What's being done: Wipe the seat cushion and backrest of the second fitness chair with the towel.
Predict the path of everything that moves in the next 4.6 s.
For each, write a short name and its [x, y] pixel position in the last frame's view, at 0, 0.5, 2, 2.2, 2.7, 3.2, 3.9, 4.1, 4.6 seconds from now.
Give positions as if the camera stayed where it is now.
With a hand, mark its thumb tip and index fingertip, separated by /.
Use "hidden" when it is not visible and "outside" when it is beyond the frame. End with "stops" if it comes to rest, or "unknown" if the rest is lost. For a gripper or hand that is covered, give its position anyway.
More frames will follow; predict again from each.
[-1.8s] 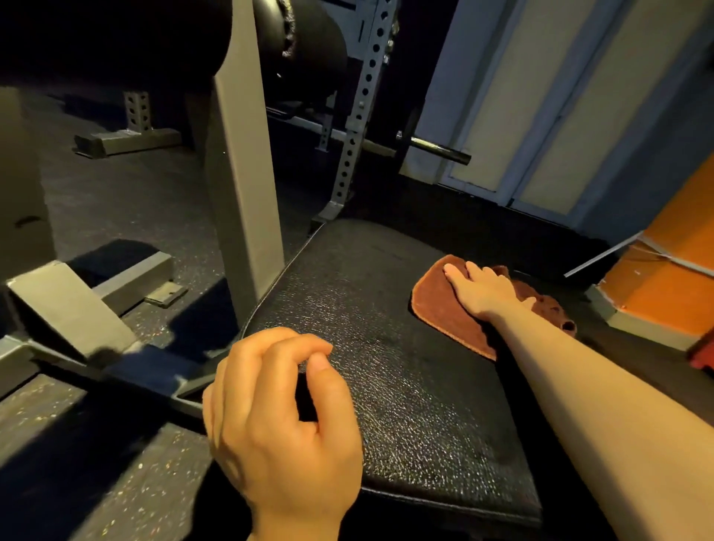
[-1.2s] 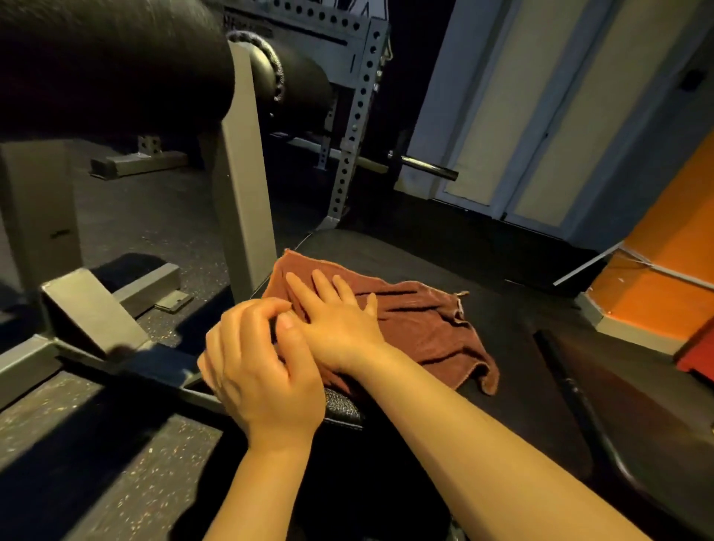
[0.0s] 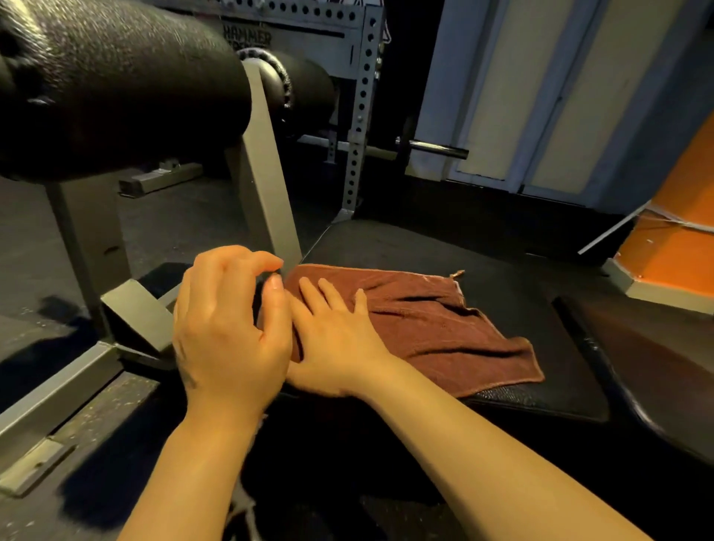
reddish-brown towel: [407, 329] [492, 350] [489, 304] [469, 311] [412, 279] [497, 296] [532, 362] [537, 378] [614, 358]
left hand: [263, 273]/[267, 264] [371, 303]/[374, 289] [447, 322]/[440, 320] [417, 308]/[411, 308] [386, 303]/[386, 312] [379, 300]/[379, 313] [436, 329]/[424, 333] [445, 340]/[431, 341] [630, 423]/[599, 386]
right hand: [272, 355]/[278, 287] [468, 412]/[454, 344] [418, 300]/[414, 273] [370, 330]/[361, 284] [361, 252]/[365, 235] [467, 266]/[482, 257] [515, 371]/[496, 314] [515, 377]/[481, 343] [675, 332]/[603, 323]

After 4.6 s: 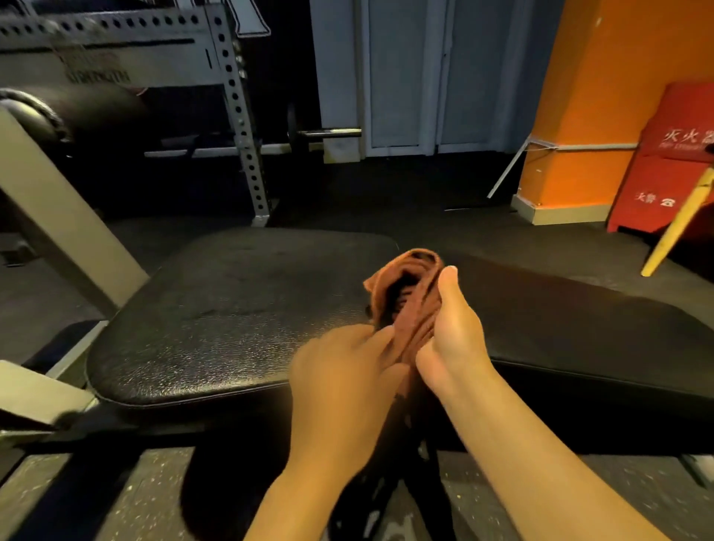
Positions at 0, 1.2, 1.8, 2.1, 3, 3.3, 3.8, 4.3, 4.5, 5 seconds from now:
reddish-brown towel: [409, 303] [495, 342] [472, 296] [503, 336] [454, 279] [487, 298] [573, 340] [552, 341] [500, 331] [352, 340]
left hand: [399, 361]/[393, 333] [400, 328]/[377, 311] [411, 329]/[377, 321] [410, 333]/[378, 319] [404, 327]/[382, 313] [404, 325]/[380, 315] [407, 332]/[379, 320] [409, 335]/[385, 325] [445, 344]/[432, 305] [225, 346]/[235, 353]
right hand: [449, 266]/[395, 274] [437, 302]/[446, 274] [419, 267]/[434, 248] [441, 311]/[450, 283] [411, 251]/[426, 246] [416, 283]/[433, 252] [546, 337]/[542, 312] [493, 298]/[472, 304] [461, 282]/[428, 286] [288, 338]/[278, 315]

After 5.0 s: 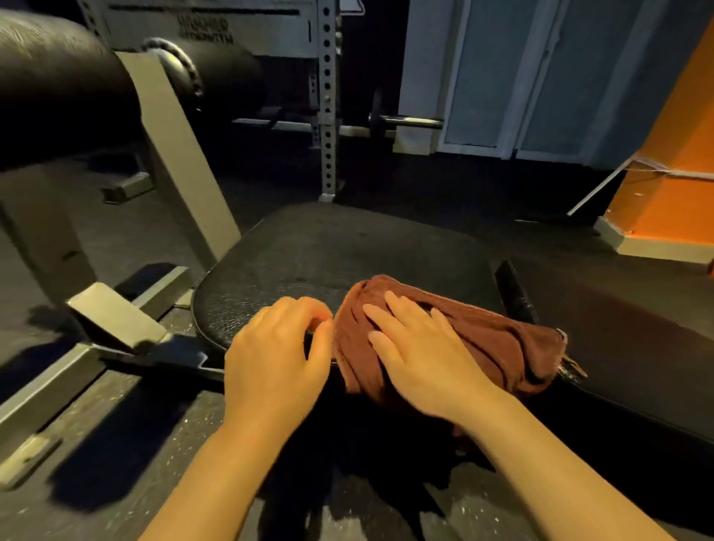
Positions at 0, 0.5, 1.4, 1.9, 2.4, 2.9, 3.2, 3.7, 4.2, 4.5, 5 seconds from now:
reddish-brown towel: [441, 337] [426, 288] [419, 255] [415, 252] [429, 238] [434, 239] [429, 247] [428, 234] [420, 223] [440, 238] [423, 228]
left hand: [324, 316]/[332, 325] [351, 252]/[342, 230] [354, 237]/[347, 227] [355, 240]/[348, 224] [357, 236]/[351, 223] [353, 239]/[351, 222] [361, 228]/[349, 225] [364, 226]/[369, 214] [363, 227]/[368, 218] [364, 225]/[371, 212] [361, 235]/[368, 221]
right hand: [377, 321]/[366, 296] [404, 253]/[418, 238] [404, 219]/[418, 238] [407, 225]/[419, 246] [408, 231]/[428, 230] [402, 235]/[420, 232] [415, 238]/[429, 241] [409, 226]/[422, 243] [383, 222]/[392, 232] [421, 228]/[437, 252] [382, 224]/[395, 241]

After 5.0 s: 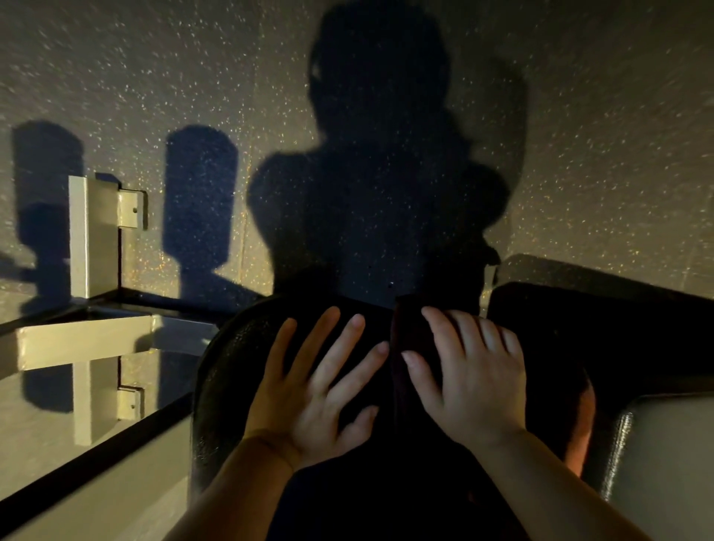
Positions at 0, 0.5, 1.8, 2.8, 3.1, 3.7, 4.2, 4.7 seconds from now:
reddish-brown towel: [491, 390] [462, 403] [339, 372] [348, 349] [476, 385] [547, 416] [520, 433] [481, 446]
left hand: [370, 395]/[382, 331] [301, 405]/[286, 358] [301, 440]/[289, 405] [271, 499]/[243, 436] [364, 460]/[358, 401] [435, 474]/[422, 411] [388, 472]/[377, 420] outside/[271, 514]
right hand: [410, 343]/[434, 316] [349, 327]/[376, 293] [249, 324]/[274, 290] [271, 344]/[280, 276] [439, 402]/[439, 338] [501, 439]/[516, 376] [445, 468]/[465, 404] [388, 442]/[418, 378]

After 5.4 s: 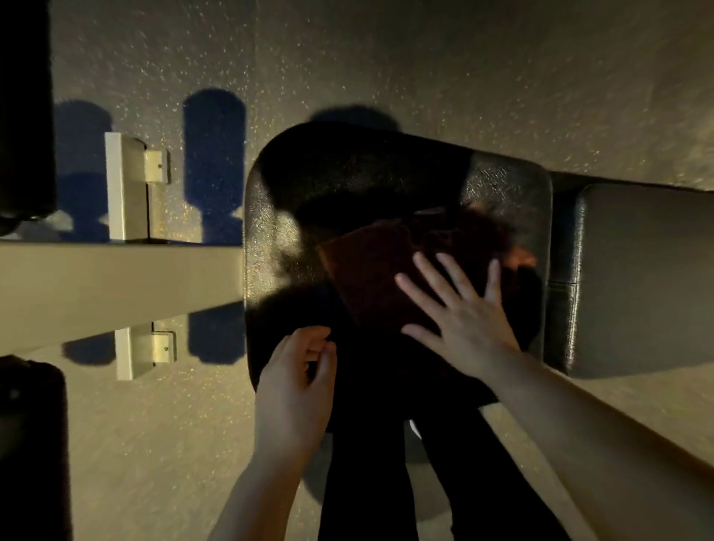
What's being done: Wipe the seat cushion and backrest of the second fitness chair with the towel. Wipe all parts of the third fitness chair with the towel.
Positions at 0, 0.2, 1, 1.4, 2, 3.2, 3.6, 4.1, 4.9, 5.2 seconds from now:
reddish-brown towel: [424, 279] [494, 297] [377, 333] [411, 348] [502, 399] hidden hidden hidden hidden hidden
left hand: [328, 343]/[333, 328] [371, 365]/[375, 352] [283, 475]/[291, 456] [346, 484]/[347, 470] [444, 527]/[432, 499] unknown
right hand: [406, 326]/[403, 275] [461, 331]/[470, 280] [288, 394]/[263, 351] [447, 422]/[379, 414] [525, 421]/[486, 410] unknown

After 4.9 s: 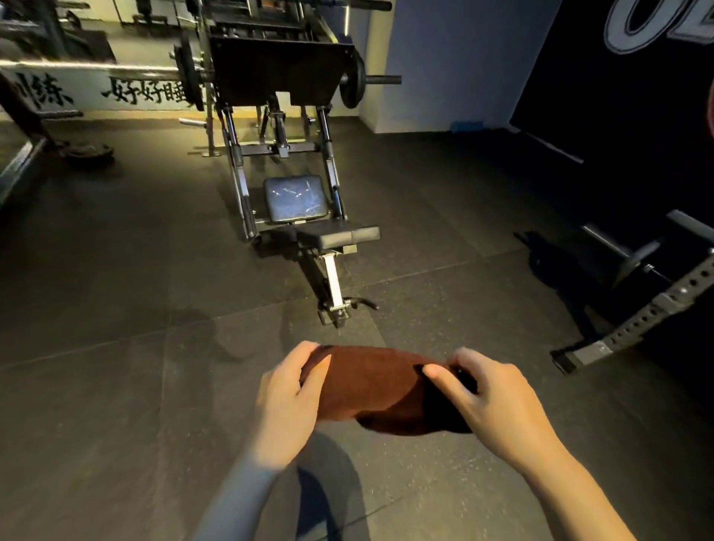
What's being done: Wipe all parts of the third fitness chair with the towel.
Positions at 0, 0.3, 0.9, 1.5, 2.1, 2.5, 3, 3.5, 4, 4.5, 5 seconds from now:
reddish-brown towel: [382, 388] [366, 334] [450, 208] [447, 169] [430, 157] [425, 151] [391, 144] [356, 146] [376, 177] [364, 221] [358, 230]
left hand: [326, 354]/[340, 358] [325, 287]/[334, 284] [408, 186]/[417, 190] [423, 144]/[420, 164] [413, 164]/[409, 152] [414, 157]/[415, 150] [387, 154]/[382, 152] [355, 153]/[353, 158] [391, 191]/[388, 192] [369, 220]/[365, 230] [357, 228]/[348, 233]
right hand: [429, 371]/[452, 387] [398, 350]/[428, 342] [486, 204]/[487, 205] [469, 154]/[472, 160] [450, 152]/[438, 141] [434, 147]/[433, 145] [399, 139]/[399, 131] [355, 130]/[354, 134] [360, 167]/[360, 169] [359, 208]/[354, 213] [357, 221]/[348, 226]

